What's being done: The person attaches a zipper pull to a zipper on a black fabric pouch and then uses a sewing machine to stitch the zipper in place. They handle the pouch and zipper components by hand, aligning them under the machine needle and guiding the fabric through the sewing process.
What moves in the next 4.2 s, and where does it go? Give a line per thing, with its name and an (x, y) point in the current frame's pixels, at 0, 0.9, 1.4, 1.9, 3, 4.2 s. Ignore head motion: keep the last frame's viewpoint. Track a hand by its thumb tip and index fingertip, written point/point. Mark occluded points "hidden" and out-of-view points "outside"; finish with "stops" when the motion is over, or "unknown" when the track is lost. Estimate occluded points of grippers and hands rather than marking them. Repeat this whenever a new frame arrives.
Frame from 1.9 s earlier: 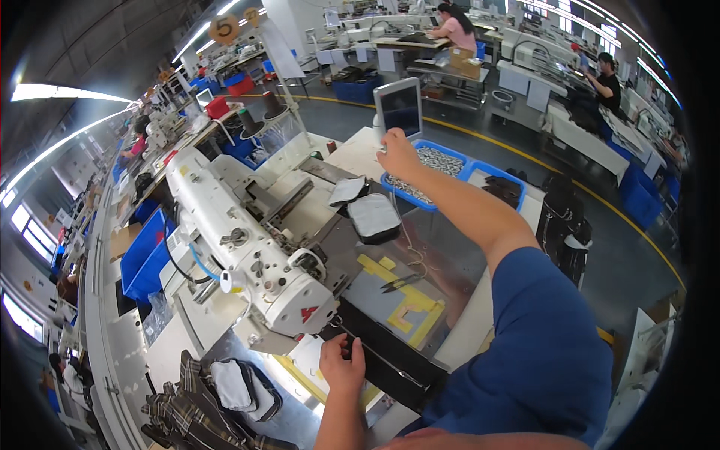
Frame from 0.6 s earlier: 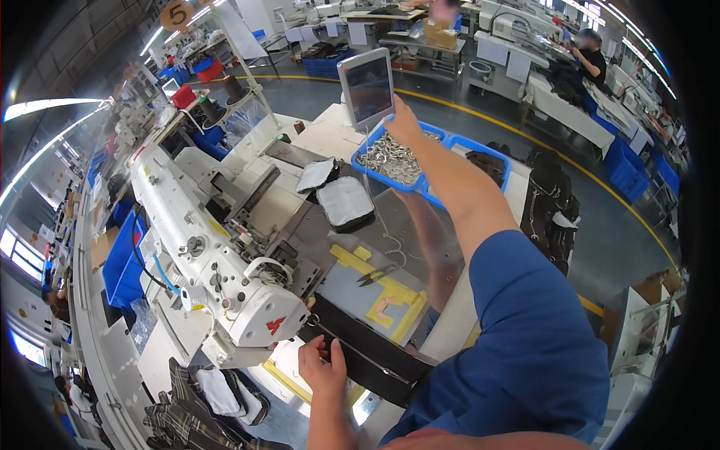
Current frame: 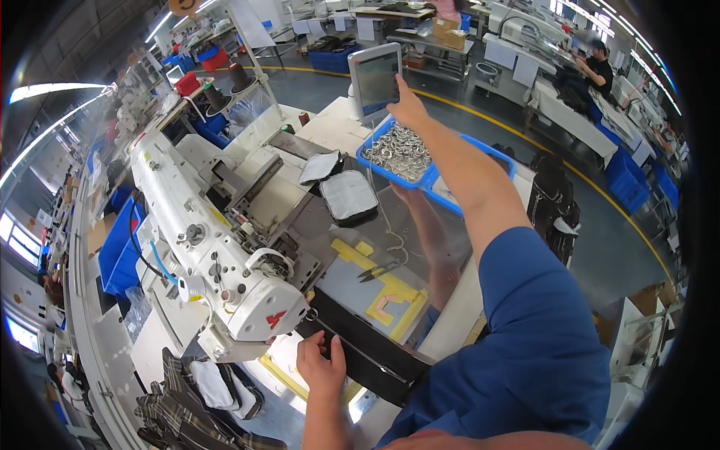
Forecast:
left hand: (335, 338)/(323, 335) (336, 338)/(324, 335) (337, 337)/(325, 333) (351, 338)/(337, 331) (349, 337)/(314, 315) (342, 337)/(318, 318)
right hand: (388, 107)/(399, 75) (390, 108)/(401, 78) (390, 106)/(400, 77) (393, 103)/(403, 73) (327, 312)/(319, 305) (333, 310)/(324, 308)

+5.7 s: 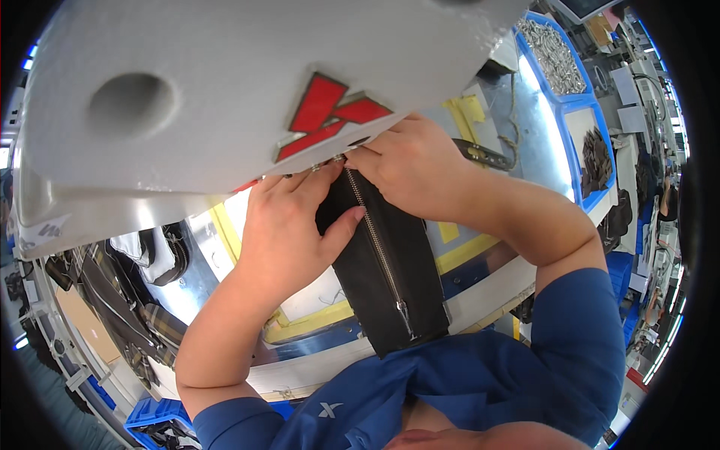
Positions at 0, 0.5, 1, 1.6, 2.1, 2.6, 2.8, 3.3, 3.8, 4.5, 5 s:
black fabric panel with zipper: (382, 256) (383, 255) (388, 259) (391, 256) (389, 258) (391, 262) (392, 260) (392, 260) (402, 263) (428, 305) (428, 305)
small black pouch with pale lining: (133, 245) (133, 245) (133, 245) (133, 245) (133, 245) (133, 245) (133, 245) (133, 245) (133, 245) (110, 219) (388, 287)
left hand: (350, 216)/(336, 164) (346, 220)/(331, 168) (353, 219)/(339, 160) (379, 263)/(329, 170) (381, 263)/(326, 164) (374, 254)/(329, 152) (374, 255)/(330, 154) (371, 251)/(328, 153) (361, 242)/(311, 154) (113, 238)/(119, 251) (361, 246)/(346, 214)
right hand: (367, 166)/(358, 151) (366, 179)/(358, 162) (366, 190)/(359, 154) (363, 239)/(355, 159) (363, 238)/(356, 150) (364, 232)/(354, 145) (364, 232)/(354, 146) (363, 232)/(353, 148) (370, 205)/(365, 146) (474, 116)/(477, 94) (382, 224)/(361, 185)

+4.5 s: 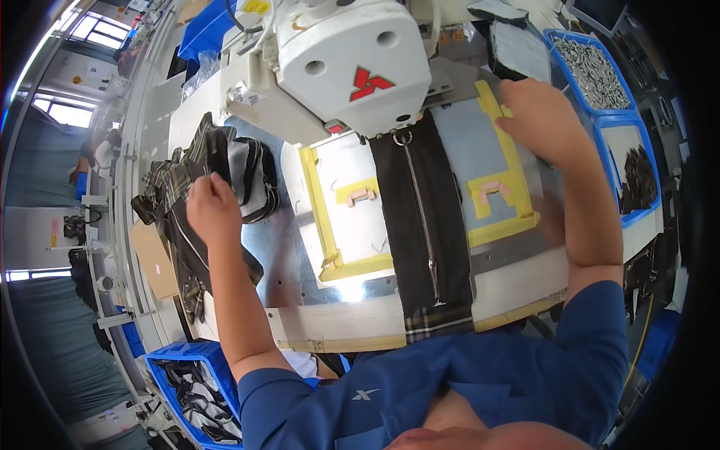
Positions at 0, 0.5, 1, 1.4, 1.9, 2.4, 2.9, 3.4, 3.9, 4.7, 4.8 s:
small black pouch with pale lining: (223, 161) (421, 218) (417, 197) (415, 198) (419, 200) (419, 200) (421, 191) (408, 164) (415, 158) stops
left hand: (220, 176)/(221, 188) (408, 206)/(398, 175) (378, 186)/(377, 179) (386, 191)/(382, 183) (389, 192)/(385, 185) (390, 191)/(390, 184) (384, 168)/(375, 168) (373, 146)/(364, 132) (367, 143)/(362, 132) (372, 147)/(365, 132) (372, 150)/(365, 134)
right hand: (509, 121)/(511, 104) (425, 191)/(415, 164) (420, 187)/(415, 173) (417, 187)/(415, 179) (413, 187)/(415, 182) (413, 184)/(412, 178) (413, 160)/(419, 161) (417, 131)/(426, 131) (409, 130)/(419, 128) (415, 131)/(421, 129) (416, 131)/(423, 128)

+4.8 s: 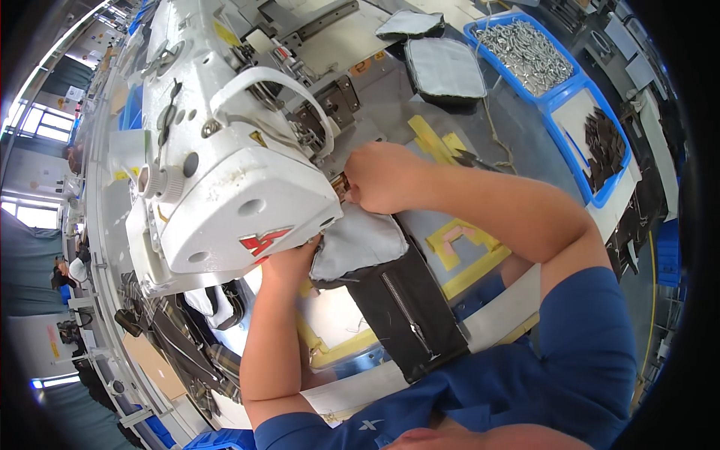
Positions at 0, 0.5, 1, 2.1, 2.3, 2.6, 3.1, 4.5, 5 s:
black fabric panel with zipper: (394, 295) (394, 295) (394, 295) (394, 295) (400, 294) (402, 300) (393, 309) (401, 309) (403, 306)
small black pouch with pale lining: (356, 242) (362, 240) (360, 240) (377, 239) (380, 247) (384, 247) (374, 253) (369, 244) (377, 236)
left hand: (319, 225)/(307, 211) (320, 228)/(308, 214) (317, 230)/(312, 212) (369, 312)/(331, 274) (387, 305)/(355, 264) (393, 296)/(367, 239) (378, 301)/(353, 251) (383, 298)/(357, 246) (388, 290)/(367, 237)
right hand: (357, 196)/(364, 188) (356, 196)/(368, 186) (356, 194)/(370, 187) (370, 194)/(378, 186) (369, 191)/(377, 183) (369, 189)/(377, 183) (355, 194)/(363, 189) (365, 193)/(368, 189) (369, 187)/(374, 181)

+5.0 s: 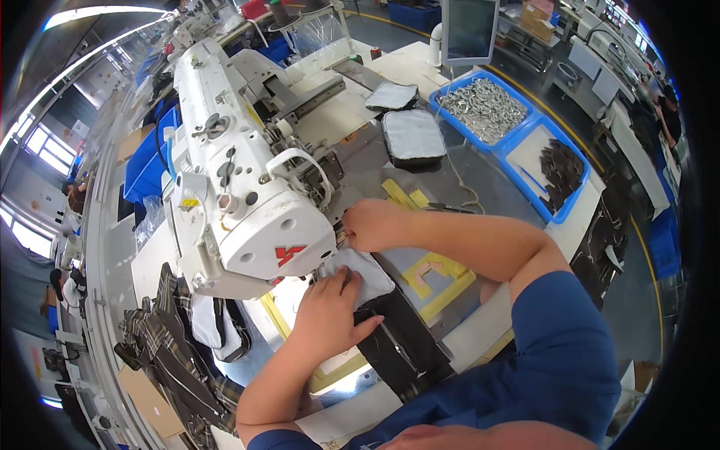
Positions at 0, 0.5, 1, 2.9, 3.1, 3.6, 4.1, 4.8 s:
black fabric panel with zipper: (388, 332) (405, 328) (364, 347) (373, 330) (384, 329) (394, 309) (378, 317) (368, 317)
small black pouch with pale lining: (362, 277) (370, 265) (217, 363) (435, 397) (435, 396) (438, 390) (439, 382) (440, 378)
left hand: (374, 319)/(354, 276) (387, 301)/(374, 276) (171, 376)/(174, 370) (366, 317)/(354, 297) (386, 327)/(366, 296) (385, 344)/(374, 322) (383, 346)/(367, 336) (377, 352)/(388, 346)
right hand: (354, 238)/(359, 234) (361, 236)/(369, 228) (433, 351)/(424, 330) (364, 309)/(351, 288) (371, 309)/(352, 280) (416, 363)/(395, 332) (391, 340)/(401, 300) (389, 341)/(390, 317)

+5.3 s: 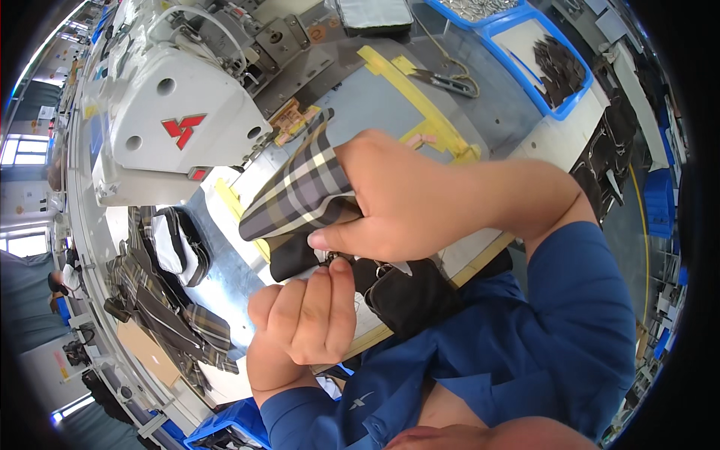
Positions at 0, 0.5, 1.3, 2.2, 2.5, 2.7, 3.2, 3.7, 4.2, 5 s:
black fabric panel with zipper: (309, 211) (301, 220) (331, 263) (302, 277) (306, 273) (306, 273) (335, 275) (335, 254) (338, 272) (336, 226)
small black pouch with pale lining: (409, 297) (402, 300) (399, 306) (378, 321) (394, 324) (401, 322) (404, 321) (391, 316) (387, 316) (405, 311)
left hand: (323, 266)/(338, 263) (299, 269)/(304, 264) (318, 279)/(327, 289) (297, 299)/(281, 282) (294, 298)/(285, 289) (294, 282)/(294, 293) (288, 281)/(290, 245) (315, 244)/(296, 228) (325, 244)/(316, 234) (291, 180)/(287, 174)
right hand: (325, 237)/(317, 210) (341, 238)/(275, 142) (361, 238)/(327, 240) (357, 278)/(338, 268) (354, 285)/(341, 274) (352, 280)/(332, 269) (340, 248)/(324, 238) (327, 229)/(315, 216) (334, 251)/(324, 236) (306, 183)/(298, 169)

